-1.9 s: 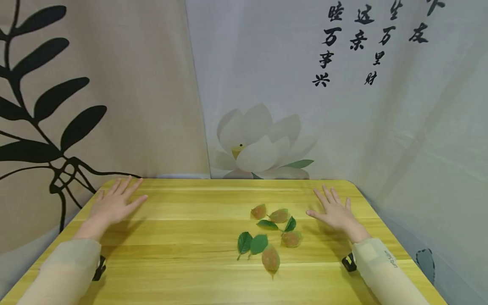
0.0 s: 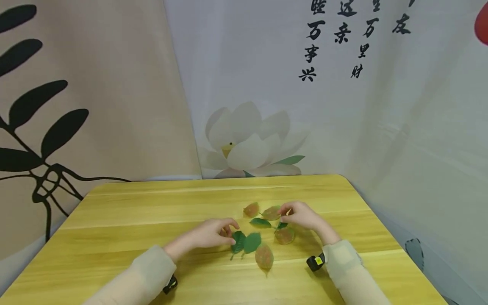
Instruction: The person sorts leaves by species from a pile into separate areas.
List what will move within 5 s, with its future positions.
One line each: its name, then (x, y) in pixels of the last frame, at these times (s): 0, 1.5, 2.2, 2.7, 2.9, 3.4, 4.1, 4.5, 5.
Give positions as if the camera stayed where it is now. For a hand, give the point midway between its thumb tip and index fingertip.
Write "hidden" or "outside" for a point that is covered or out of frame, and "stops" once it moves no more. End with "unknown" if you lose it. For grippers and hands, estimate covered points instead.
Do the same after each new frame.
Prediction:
broad dark green leaf: (238, 242) (238, 243) (238, 244) (237, 245) (235, 244) (216, 227) (165, 211) (140, 213) (137, 217)
left hand: (233, 235) (236, 239) (236, 242) (236, 242) (232, 240) (213, 223) (161, 207) (137, 209) (133, 214)
right hand: (274, 216) (249, 222) (255, 226) stops

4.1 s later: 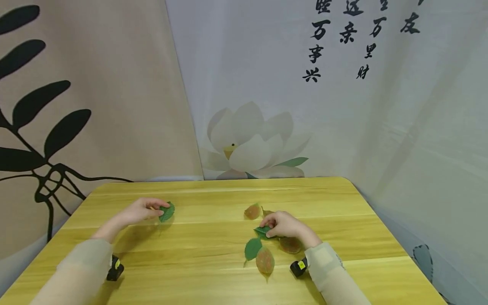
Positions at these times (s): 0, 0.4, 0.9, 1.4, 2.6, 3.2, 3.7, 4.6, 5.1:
broad dark green leaf: (166, 212) (141, 213) (138, 217) stops
pointed green leaf: (264, 231) (263, 231) (263, 231) (263, 231) (230, 202) (189, 205) (169, 211) (167, 213) (158, 214)
left hand: (163, 208) (139, 210) (135, 215) stops
right hand: (258, 230) (258, 231) (258, 230) (258, 230) (226, 203) (184, 206) (163, 212) (159, 214) (149, 216)

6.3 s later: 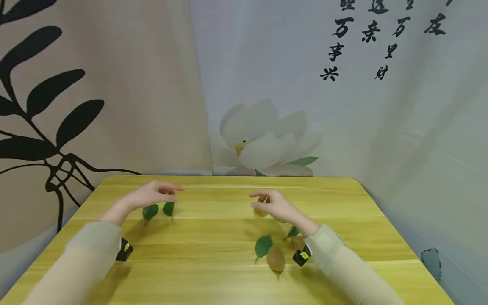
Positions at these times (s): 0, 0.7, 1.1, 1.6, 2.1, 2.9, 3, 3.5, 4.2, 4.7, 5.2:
curled dark green leaf: (294, 231) (294, 231) (294, 229) (294, 230) (293, 230) (295, 229) (296, 228) (297, 227) (300, 225) stops
left hand: (177, 193) (245, 230) (262, 238) (265, 247) (264, 250) (258, 245) (258, 242) (263, 236) (260, 241) stops
right hand: (244, 201) (290, 217) (291, 221) (291, 224) (293, 227) (294, 225) (294, 224) (294, 222) (294, 213) (299, 217) (296, 218)

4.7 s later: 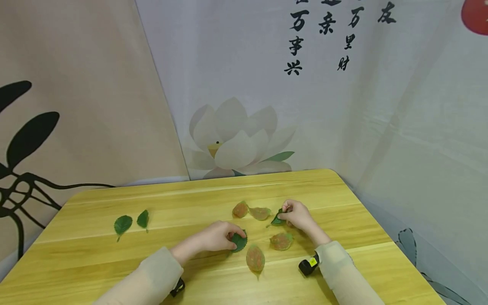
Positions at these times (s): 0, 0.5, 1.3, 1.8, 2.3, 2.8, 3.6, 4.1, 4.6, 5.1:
oval green leaf: (239, 241) (238, 240) (220, 228) (189, 211) (164, 205) (162, 212) (166, 216) stops
curled dark green leaf: (279, 219) (281, 221) (278, 223) (278, 224) (278, 224) (278, 224) (279, 222) (268, 205) (235, 197) (211, 198)
left hand: (237, 243) (236, 240) (218, 227) (187, 211) (164, 203) (161, 210) (165, 215) stops
right hand: (276, 214) (274, 215) (270, 218) (270, 221) (270, 221) (270, 220) (271, 218) (260, 202) (228, 195) (203, 196)

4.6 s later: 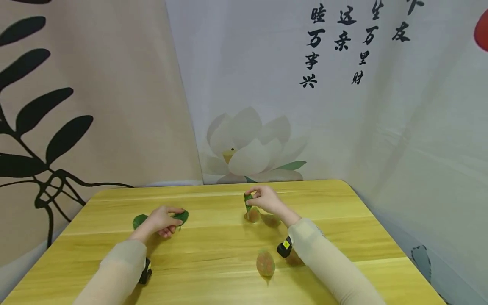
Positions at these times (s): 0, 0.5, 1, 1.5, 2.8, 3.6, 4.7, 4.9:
curled dark green leaf: (249, 202) (225, 201) (207, 211) (201, 214) (197, 214) (201, 213) stops
left hand: (180, 216) (179, 217) (178, 216) (179, 216) (179, 215) (179, 209) (233, 225) (246, 236)
right hand: (241, 199) (218, 199) (200, 208) (194, 211) (190, 214) (196, 204) (274, 226) (284, 239)

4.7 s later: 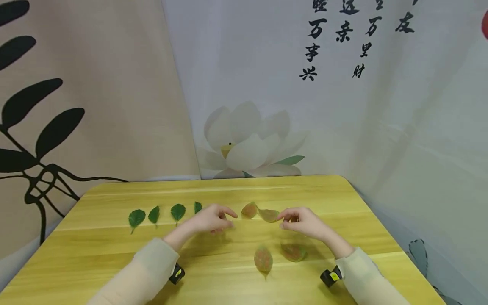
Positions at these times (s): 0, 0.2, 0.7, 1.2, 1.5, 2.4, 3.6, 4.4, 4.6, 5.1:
orange leaf with green edges: (294, 251) (294, 251) (294, 251) (294, 251) (291, 249) (303, 227) stops
oval reddish-orange leaf: (263, 259) (263, 259) (263, 259) (263, 259) (263, 259) (262, 259) (254, 252) (253, 250) (249, 250) (236, 251)
left hand: (231, 221) (244, 232) (265, 250) (269, 264) (267, 269) (259, 267) (259, 246) (255, 246) (252, 246) (237, 244)
right hand: (273, 222) (282, 236) (298, 251) (293, 252) (292, 249) (298, 226) stops

